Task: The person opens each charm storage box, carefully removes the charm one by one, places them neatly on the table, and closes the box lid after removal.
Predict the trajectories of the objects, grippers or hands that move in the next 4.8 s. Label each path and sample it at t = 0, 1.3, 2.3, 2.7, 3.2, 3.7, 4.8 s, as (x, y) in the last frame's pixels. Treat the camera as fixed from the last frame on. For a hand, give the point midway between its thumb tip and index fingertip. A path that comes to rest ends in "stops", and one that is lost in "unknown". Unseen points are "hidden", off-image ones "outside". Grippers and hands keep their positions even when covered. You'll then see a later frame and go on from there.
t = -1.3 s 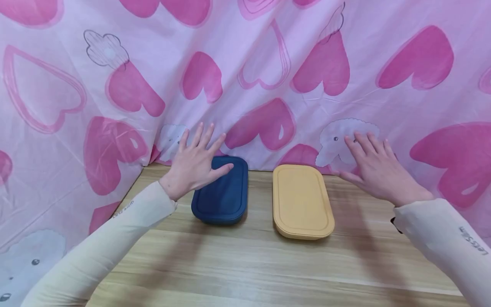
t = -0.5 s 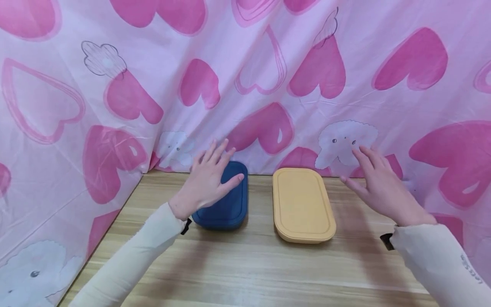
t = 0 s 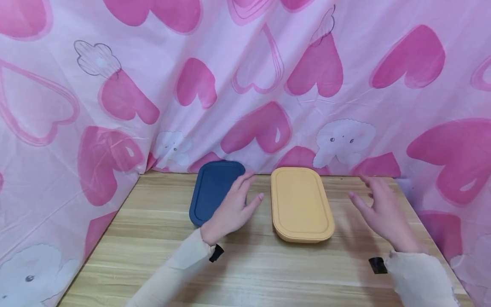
left hand: (260, 187) (277, 219) (280, 221) (280, 221) (280, 221) (280, 218) (279, 214)
right hand: (358, 185) (334, 224) (333, 224) (333, 223) (333, 222) (335, 219) (335, 216)

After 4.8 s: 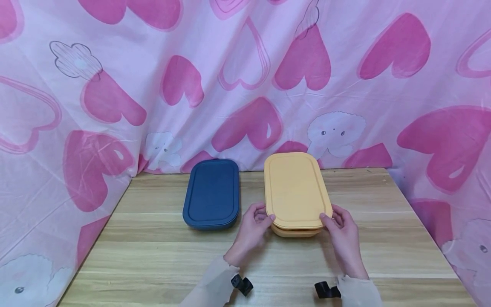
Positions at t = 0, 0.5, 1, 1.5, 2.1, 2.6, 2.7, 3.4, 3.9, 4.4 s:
yellow box lid: (297, 189) (295, 188) (297, 186) (306, 184) (329, 188) (352, 186) (357, 186) (373, 192) (374, 199) (357, 198)
right hand: (328, 210) (325, 211) (319, 215) (330, 215) (357, 215) (384, 220) (388, 220) (399, 225) (397, 225) (371, 228)

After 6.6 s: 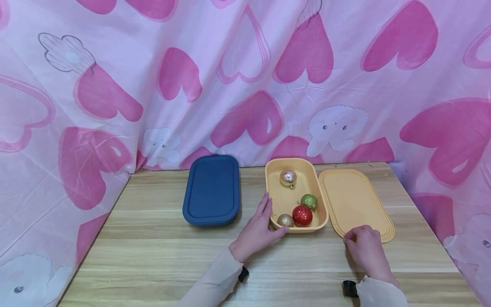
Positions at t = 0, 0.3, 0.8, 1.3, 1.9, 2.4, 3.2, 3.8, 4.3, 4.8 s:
right hand: (349, 243) (348, 240) (344, 229) (330, 210) (272, 214) (243, 212) stops

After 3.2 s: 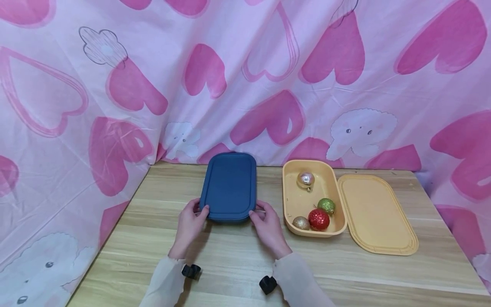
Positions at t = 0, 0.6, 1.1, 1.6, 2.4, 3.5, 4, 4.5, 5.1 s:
dark blue box lid: (229, 185) (232, 187) (232, 186) (232, 187) (232, 184) (226, 182) (220, 184) (211, 186) (183, 179)
left hand: (205, 204) (207, 205) (207, 205) (207, 204) (206, 201) (200, 200) (193, 202) (180, 203) (155, 204)

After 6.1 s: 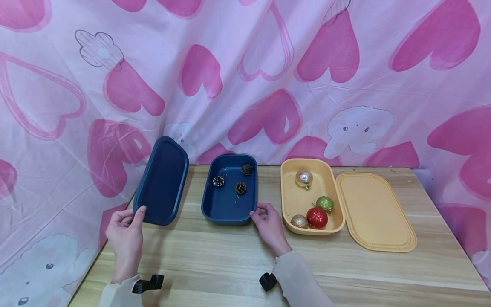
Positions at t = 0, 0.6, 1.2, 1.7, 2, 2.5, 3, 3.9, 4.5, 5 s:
dark blue box lid: (163, 181) (171, 186) (180, 185) (180, 188) (181, 191) stops
left hand: (137, 210) (153, 212) (169, 215) (177, 218) (182, 222) (189, 226) (193, 228) (195, 224) (202, 198) (218, 183)

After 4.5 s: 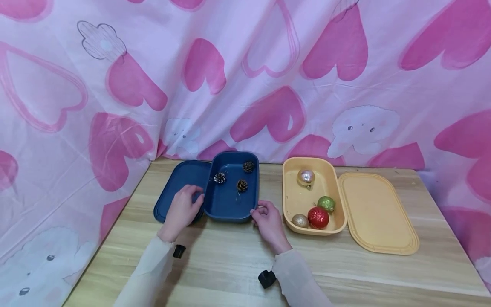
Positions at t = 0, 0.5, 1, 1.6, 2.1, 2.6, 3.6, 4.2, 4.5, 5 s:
white-tipped pine cone charm: (220, 178) (220, 178) (223, 178) (224, 179) (225, 183) (225, 184) (223, 179) (218, 183) (212, 187) (213, 210)
left hand: (202, 194) (219, 180) (220, 180) (222, 179) (221, 182) (224, 183) (226, 181) (219, 184) (213, 189) (211, 212)

